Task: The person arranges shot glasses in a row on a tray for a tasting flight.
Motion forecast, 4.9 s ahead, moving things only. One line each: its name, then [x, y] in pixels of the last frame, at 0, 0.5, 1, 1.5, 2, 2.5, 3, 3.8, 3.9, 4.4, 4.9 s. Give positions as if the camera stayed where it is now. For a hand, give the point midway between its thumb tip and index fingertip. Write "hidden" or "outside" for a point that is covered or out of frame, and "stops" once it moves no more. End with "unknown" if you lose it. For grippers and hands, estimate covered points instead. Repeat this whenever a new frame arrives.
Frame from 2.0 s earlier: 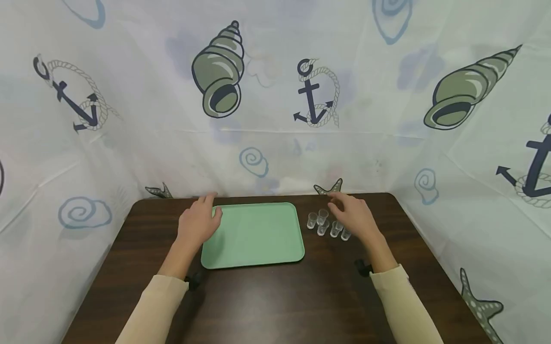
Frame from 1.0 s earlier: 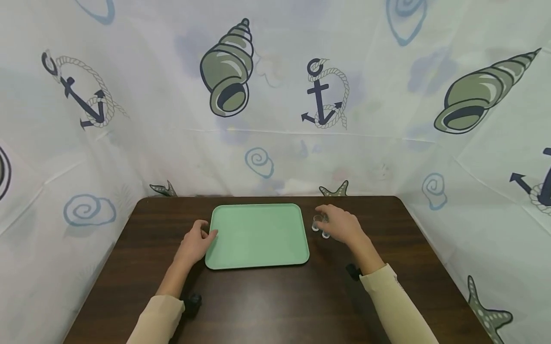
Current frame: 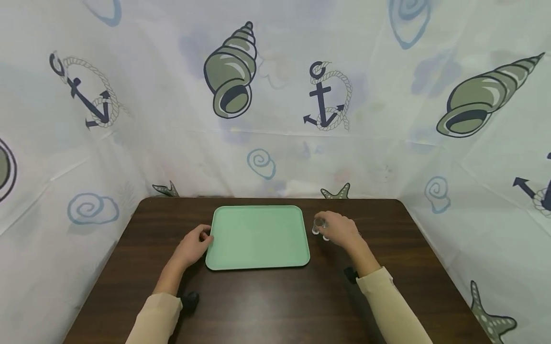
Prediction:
clear shot glass: [317, 226] [316, 226] [315, 226] [313, 222] [307, 218] [294, 216] [277, 218] [252, 225] [248, 226] [238, 229] [234, 229]
right hand: [308, 223] [307, 223] [307, 223] [305, 218] [299, 213] [283, 211] [268, 212] [244, 219] [240, 221] [230, 224] [224, 224]

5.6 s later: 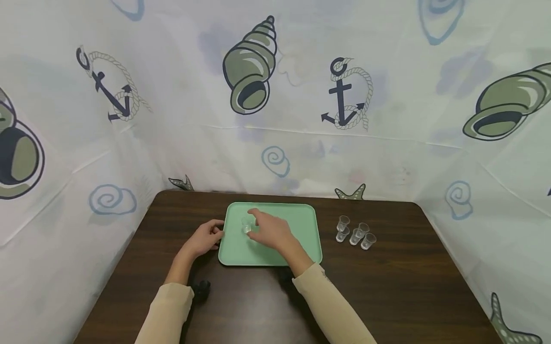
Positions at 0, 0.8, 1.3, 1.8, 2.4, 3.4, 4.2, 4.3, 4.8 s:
clear shot glass: [342, 234] [342, 234] [342, 234] [342, 234] [340, 231] [340, 233] [337, 233] [336, 232] [327, 224]
right hand: [241, 222] [279, 218] [303, 221] [324, 223] [332, 227] [332, 226] [328, 227] [328, 226] [319, 219]

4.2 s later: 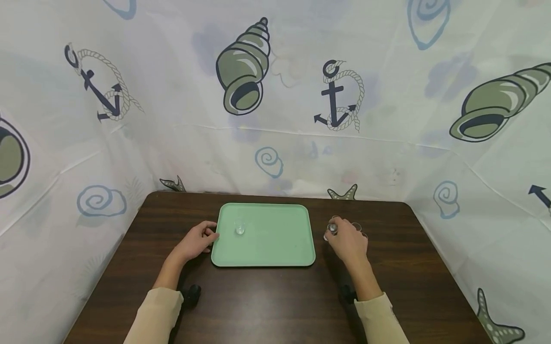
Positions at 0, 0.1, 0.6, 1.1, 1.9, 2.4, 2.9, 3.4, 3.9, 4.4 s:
clear shot glass: [330, 232] [329, 231] [320, 224] [304, 214] [275, 207] [259, 207] [247, 210] [240, 214] [239, 217] [238, 220]
right hand: [321, 227] [321, 226] [312, 219] [294, 211] [263, 204] [248, 203] [238, 205] [232, 206] [231, 209] [236, 209]

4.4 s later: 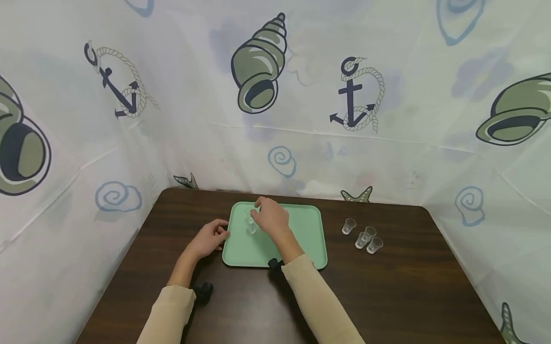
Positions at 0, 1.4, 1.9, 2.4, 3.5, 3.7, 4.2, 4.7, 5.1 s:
clear shot glass: [349, 226] [349, 226] [349, 226] [347, 227] [346, 226] [345, 224] [344, 219] [337, 216] [327, 213]
right hand: [247, 209] [313, 211] [335, 218] [338, 224] [339, 221] [338, 220] [336, 213] [329, 210] [318, 207]

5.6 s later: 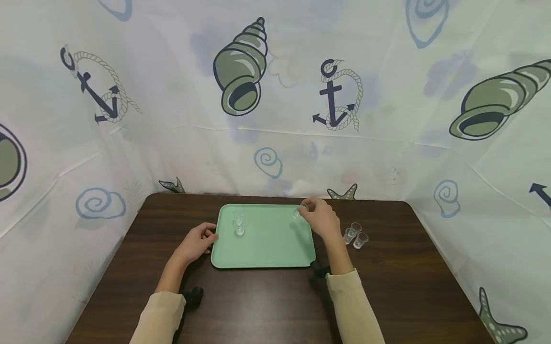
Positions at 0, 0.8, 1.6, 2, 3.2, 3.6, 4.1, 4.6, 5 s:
clear shot glass: [300, 212] [277, 218] [259, 228] [257, 230] stops
right hand: [293, 205] [271, 209] [251, 220] [247, 222] [254, 226] [263, 227] [278, 225] [303, 224] [326, 225]

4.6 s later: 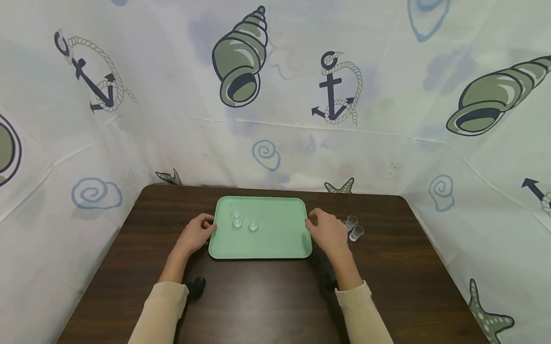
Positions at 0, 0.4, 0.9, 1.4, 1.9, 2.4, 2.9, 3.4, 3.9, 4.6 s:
clear shot glass: [344, 229] [344, 229] [344, 229] [343, 228] [341, 229] [339, 229] [338, 229] [332, 223] [325, 218] [307, 215]
right hand: [301, 217] [323, 218] [332, 221] [335, 223] [335, 224] [332, 225] [331, 225] [325, 219] [317, 213] [299, 210]

